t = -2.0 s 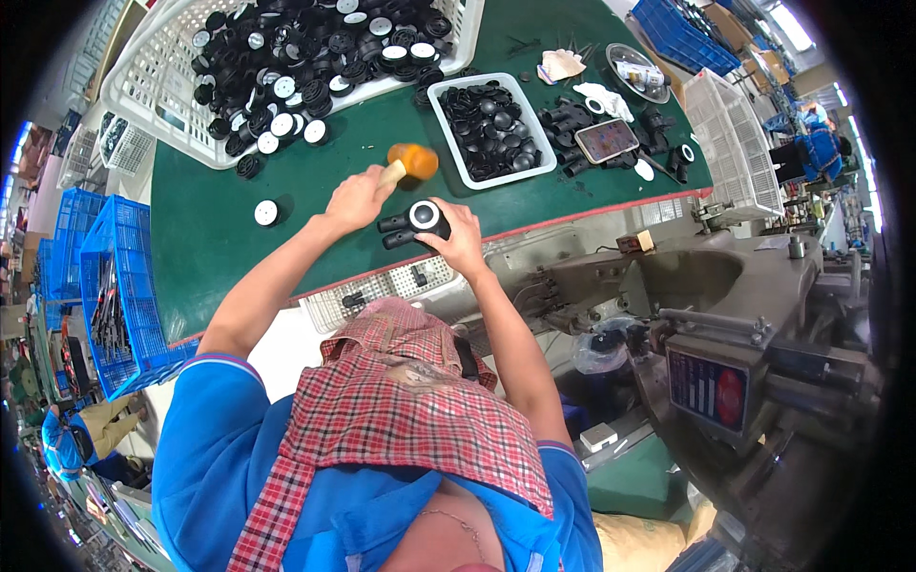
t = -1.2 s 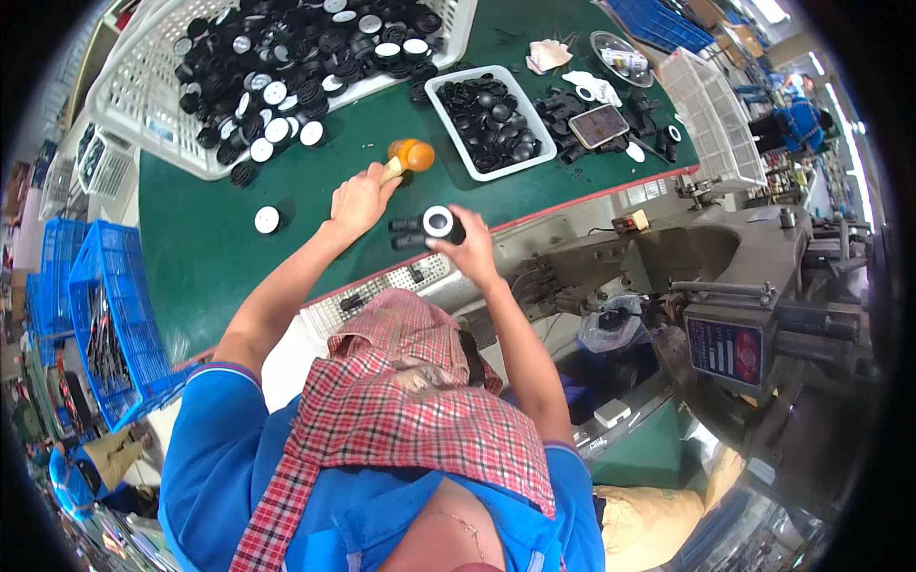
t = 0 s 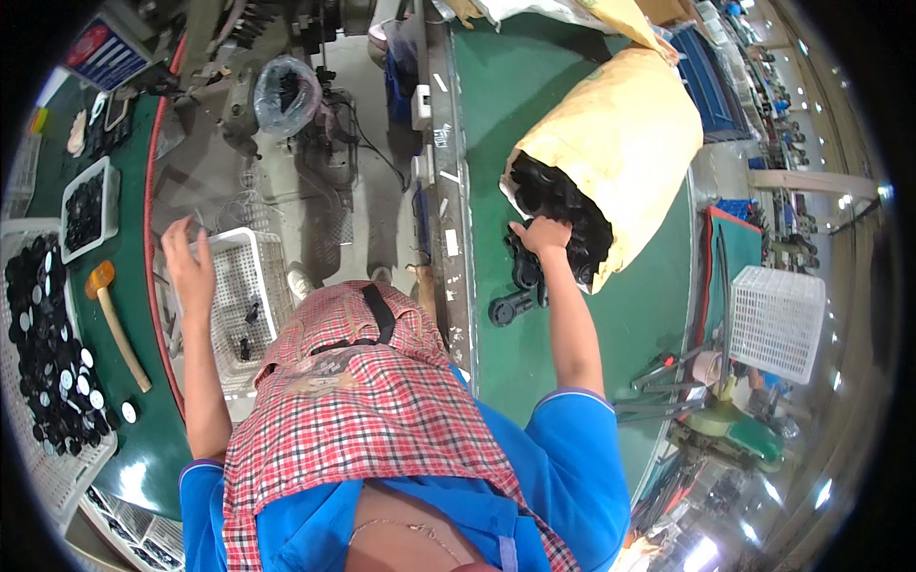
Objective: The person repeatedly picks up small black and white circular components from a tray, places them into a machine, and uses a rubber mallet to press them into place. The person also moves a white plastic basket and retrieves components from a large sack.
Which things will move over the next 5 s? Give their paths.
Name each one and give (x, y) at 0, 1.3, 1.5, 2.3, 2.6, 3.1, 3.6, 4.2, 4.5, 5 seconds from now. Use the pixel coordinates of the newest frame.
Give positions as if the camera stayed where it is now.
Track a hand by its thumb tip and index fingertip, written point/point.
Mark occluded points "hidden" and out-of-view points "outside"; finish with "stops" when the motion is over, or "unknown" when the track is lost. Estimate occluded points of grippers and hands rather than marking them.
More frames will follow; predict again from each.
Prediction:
black two-pronged plastic joint: (525, 243) (193, 260) (177, 256) (237, 212) (230, 188) (209, 181) (226, 127) (240, 117) (246, 121) (248, 122)
round black and white disc: (130, 412) (118, 302) (143, 267) (191, 221) (193, 196) (197, 181) (223, 112) (239, 98) (243, 105) (248, 106)
left hand: (203, 234)/(193, 217) (117, 318)/(111, 291) (153, 282)/(138, 247) (211, 229)/(179, 206) (219, 201)/(180, 177) (183, 184)/(180, 169) (205, 117)/(214, 111) (226, 104)/(229, 115) (229, 109)/(233, 123) (219, 139)/(222, 146)
right hand: (514, 227)/(542, 224) (173, 218)/(175, 236) (165, 227)/(169, 224) (233, 168)/(214, 200) (222, 138)/(206, 174) (223, 132)/(202, 160) (234, 115)/(244, 105) (248, 99)/(250, 101) (252, 103)/(255, 106) (279, 102)/(281, 116)

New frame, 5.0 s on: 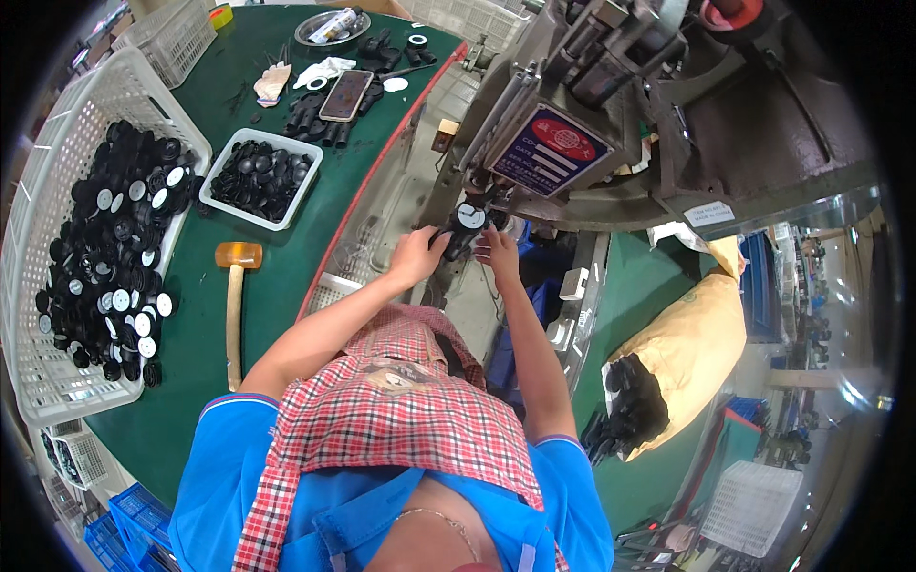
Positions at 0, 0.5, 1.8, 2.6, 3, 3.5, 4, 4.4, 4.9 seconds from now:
rubber mallet with amber head and wooden handle: (235, 300) (235, 300) (235, 300) (235, 300) (236, 293) (246, 289) (221, 287) (224, 290) (226, 304)
black two-pronged plastic joint: (464, 227) (349, 245) (285, 286) (293, 276) (283, 281) (284, 278) (287, 288) (315, 338) hidden
round black and white disc: (471, 214) (353, 230) (285, 272) (285, 269) (283, 270) (281, 269) (289, 279) (315, 330) hidden
left hand: (446, 233)/(437, 236) (331, 257)/(331, 245) (282, 271)/(279, 281) (286, 266)/(282, 288) (249, 292)/(233, 292) (253, 289)/(246, 305) (234, 289)/(222, 303) (237, 293)/(222, 297) (335, 295)/(324, 275)
right hand: (490, 225)/(480, 234) (491, 227)/(493, 228) (476, 219)/(474, 222) (298, 285)/(280, 251) (294, 289)/(278, 254) (293, 286)/(278, 250) (299, 296)/(289, 262) (317, 359)/(321, 341) (568, 457)/(573, 438)

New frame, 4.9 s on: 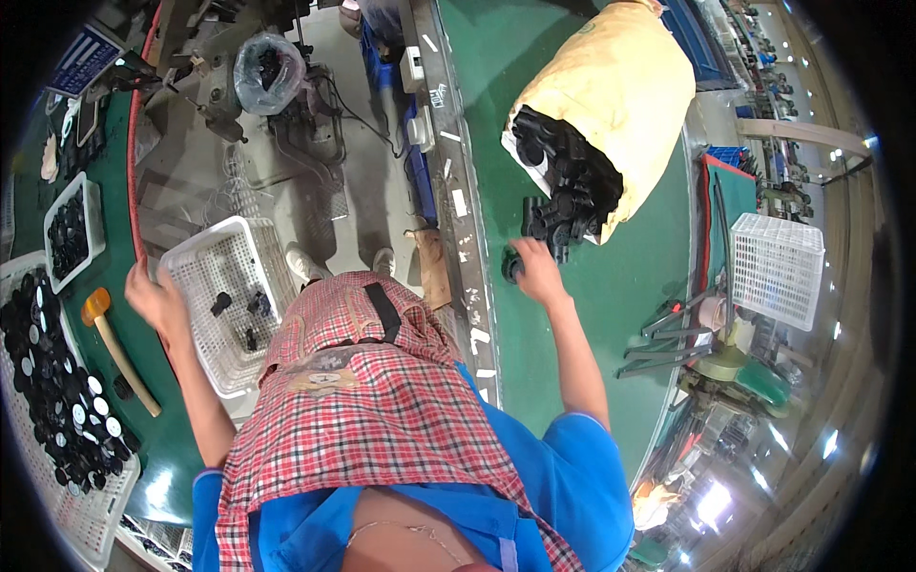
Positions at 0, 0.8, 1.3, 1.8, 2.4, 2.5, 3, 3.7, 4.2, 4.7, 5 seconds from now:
black two-pronged plastic joint: (514, 266) (212, 288) (157, 275) (156, 219) (179, 149) (180, 128) (201, 115) (196, 117) (130, 314) (125, 325) (122, 331)
round black and white disc: (123, 386) (123, 386) (117, 376) (155, 214) (181, 139) (188, 113) (214, 97) (215, 95) (122, 304) (122, 313) (121, 318)
left hand: (160, 265)/(141, 258) (228, 293)/(249, 276) (120, 367)/(103, 370) (137, 203)/(148, 193) (162, 142)/(169, 127) (172, 118)/(181, 105) (203, 124)/(215, 127) (211, 129)/(208, 130) (133, 325)/(129, 325) (86, 216)/(86, 217) (75, 226)/(73, 227)
right hand: (520, 268)/(514, 243) (226, 209)/(215, 235) (165, 194)/(163, 242) (179, 156)/(177, 183) (195, 147)/(203, 125) (202, 118)/(208, 105) (228, 99)/(234, 98) (288, 89)/(285, 79) (299, 73)/(304, 67) (295, 65)/(299, 60) (187, 85)/(186, 86)

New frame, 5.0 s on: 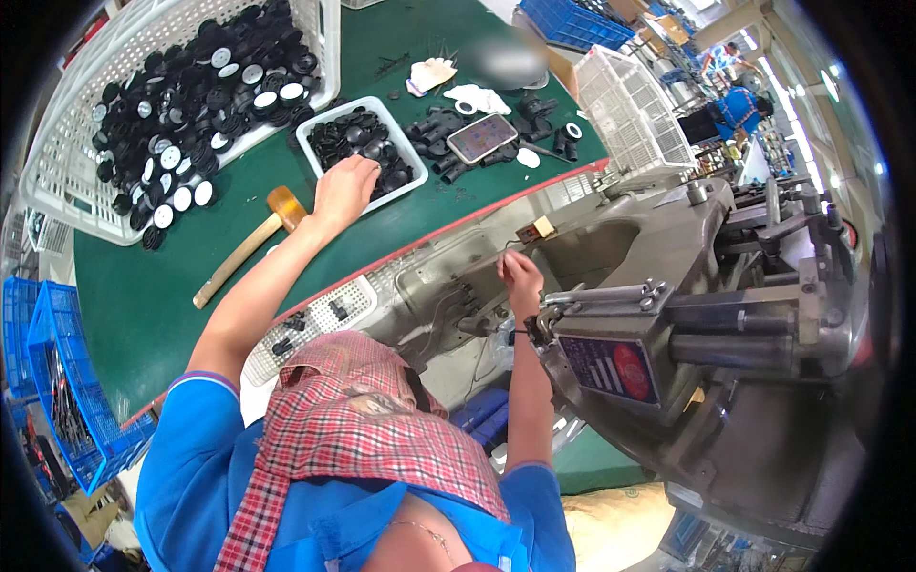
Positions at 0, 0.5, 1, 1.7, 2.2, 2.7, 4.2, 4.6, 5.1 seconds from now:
rubber mallet with amber head and wooden handle: (255, 240) (255, 240) (255, 240) (255, 240) (255, 240) (255, 240) (256, 281) (259, 227) (267, 239)
black two-pronged plastic joint: (279, 272) (270, 276) (270, 276) (275, 272) (276, 270) (277, 270) (292, 269) (286, 280) (309, 330)
small black round cap: hidden (329, 263) (273, 254) (281, 255) (283, 256) (284, 258) hidden (297, 270) hidden
left hand: (375, 174)/(373, 168) (326, 265)/(324, 264) (268, 253)/(270, 259) (281, 255)/(269, 268) (286, 254)/(267, 269) (260, 240)/(252, 229) (258, 299)/(242, 294) (263, 244)/(252, 230) (218, 179)/(203, 172)
right hand: (505, 258)/(502, 252) (523, 263)/(513, 260) (520, 320)/(529, 315) (534, 328)/(534, 326) (522, 330)/(520, 325) (520, 330)/(518, 325) (293, 276)/(300, 239) (290, 291)/(304, 256) (325, 352)/(340, 328)

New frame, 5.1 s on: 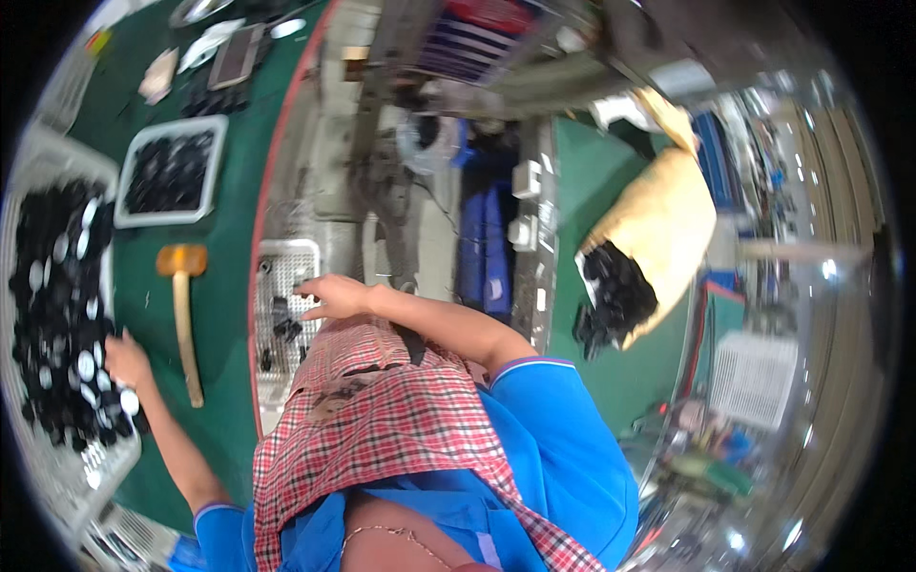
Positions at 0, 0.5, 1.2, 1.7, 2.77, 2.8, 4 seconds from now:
black two-pronged plastic joint: hidden (591, 260) (496, 302) (361, 264) (403, 150) (404, 151) (395, 146)
round black and white disc: hidden (184, 278) (464, 257) (327, 272) (406, 132) stops
left hand: (125, 329)/(113, 341) (158, 265)/(163, 265) (443, 252)/(449, 231) (365, 273)/(312, 241) (392, 125)/(387, 123) (392, 125)/(386, 124) (380, 156)/(375, 160)
right hand: (311, 316)/(301, 289) (592, 266)/(609, 250) (507, 288)/(487, 269) (366, 197)/(336, 235) (416, 144)/(415, 133) stops

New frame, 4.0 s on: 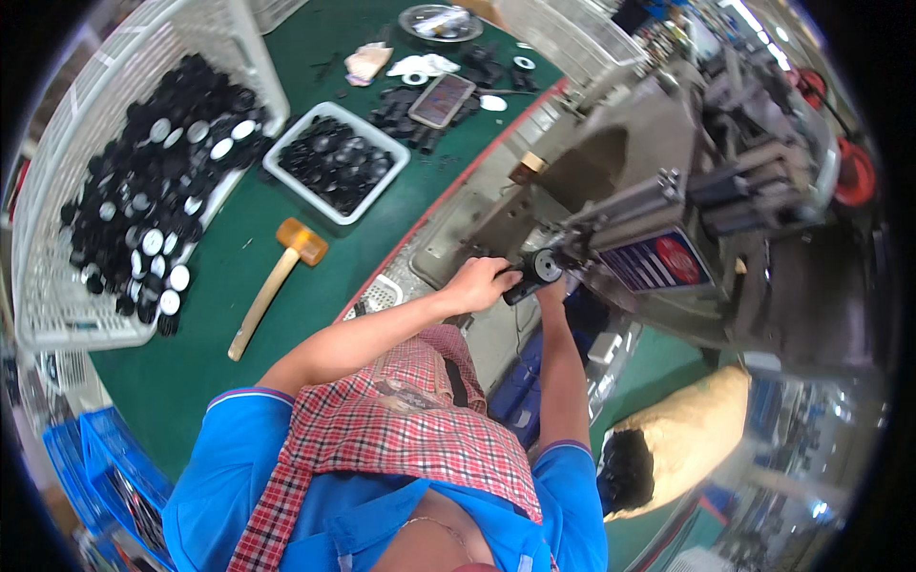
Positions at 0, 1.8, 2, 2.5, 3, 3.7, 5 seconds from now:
rubber mallet with amber head and wooden handle: (275, 277) (275, 277) (275, 277) (275, 277) (275, 277) (279, 273) (275, 246)
black two-pronged plastic joint: (531, 276) (323, 304) (323, 304) (323, 304) (338, 286) (325, 290) (371, 322)
round black and white disc: (547, 265) (328, 276) (328, 276) (328, 276) (327, 279) (324, 280) hidden
small black round cap: hidden (345, 183) (345, 183) (322, 194) (324, 284) (326, 280) hidden
left hand: (515, 276)/(507, 274) (344, 183)/(344, 174) (344, 186)/(344, 178) (327, 201)/(324, 197) (323, 282)/(324, 295) (288, 274)/(274, 262) (279, 256)/(268, 241)
right hand: (536, 268)/(541, 257) (547, 306)/(547, 301) (551, 310)/(550, 303) (532, 304)/(538, 294) (345, 301)/(328, 261) (336, 302)/(326, 262) (375, 335)/(386, 330)

